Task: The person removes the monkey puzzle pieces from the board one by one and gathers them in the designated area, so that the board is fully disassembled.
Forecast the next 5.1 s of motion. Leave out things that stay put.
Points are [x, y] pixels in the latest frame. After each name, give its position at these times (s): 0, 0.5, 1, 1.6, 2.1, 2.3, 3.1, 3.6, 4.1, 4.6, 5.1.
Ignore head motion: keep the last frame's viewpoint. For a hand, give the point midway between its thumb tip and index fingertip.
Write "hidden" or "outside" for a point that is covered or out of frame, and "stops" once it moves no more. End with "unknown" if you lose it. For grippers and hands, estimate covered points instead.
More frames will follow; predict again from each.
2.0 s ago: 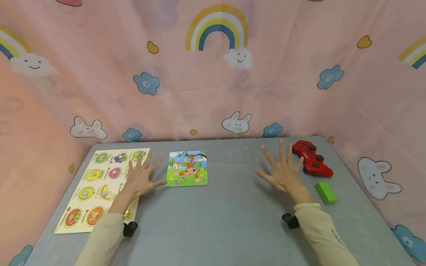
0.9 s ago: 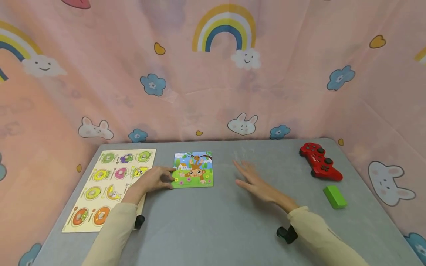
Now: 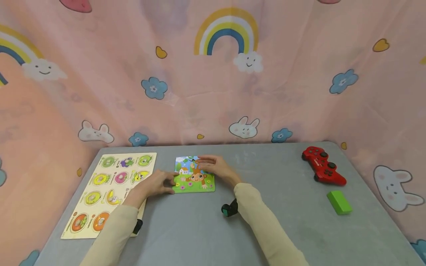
corner puzzle piece with tree and sky: [182, 163] [182, 163] [182, 163] [182, 163] [182, 163] [183, 164] [183, 163] [186, 162] [194, 160] [206, 157] [221, 157]
right hand: [205, 161] [195, 158] [194, 162] [193, 162] [192, 163] [192, 163] [191, 163] [194, 160] [204, 157] [216, 156] [230, 156]

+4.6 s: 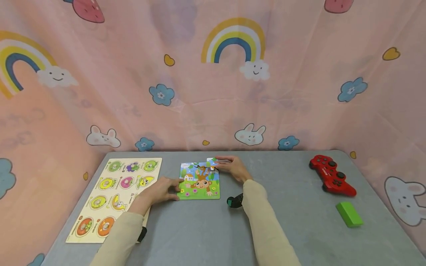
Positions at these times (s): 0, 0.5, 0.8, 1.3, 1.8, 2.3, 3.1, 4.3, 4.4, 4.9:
corner puzzle piece with tree and sky: [212, 163] [226, 163] [232, 164] [232, 168] [232, 169] [233, 169] hidden [233, 169] stops
right hand: [222, 162] [236, 162] [242, 163] [242, 166] [242, 167] [242, 167] [225, 163] [210, 168] stops

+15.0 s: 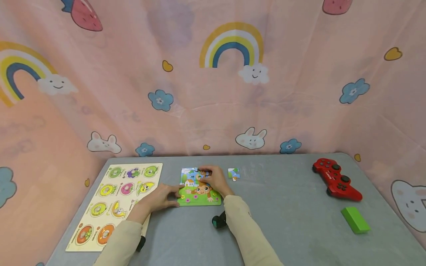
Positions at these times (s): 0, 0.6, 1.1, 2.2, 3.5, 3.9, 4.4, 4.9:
edge puzzle piece with branch and monkey tail: [199, 174] [201, 170] [204, 174] [223, 173] [250, 172] stops
right hand: [204, 173] [208, 170] [214, 171] [232, 171] [258, 171] stops

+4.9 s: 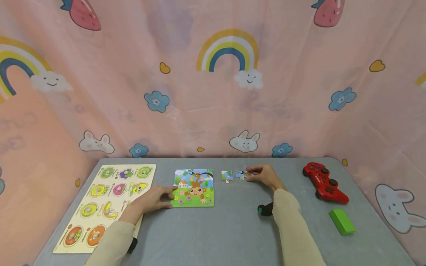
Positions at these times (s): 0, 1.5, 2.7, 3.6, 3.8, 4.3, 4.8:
right hand: [253, 173] [221, 171] [214, 175] stops

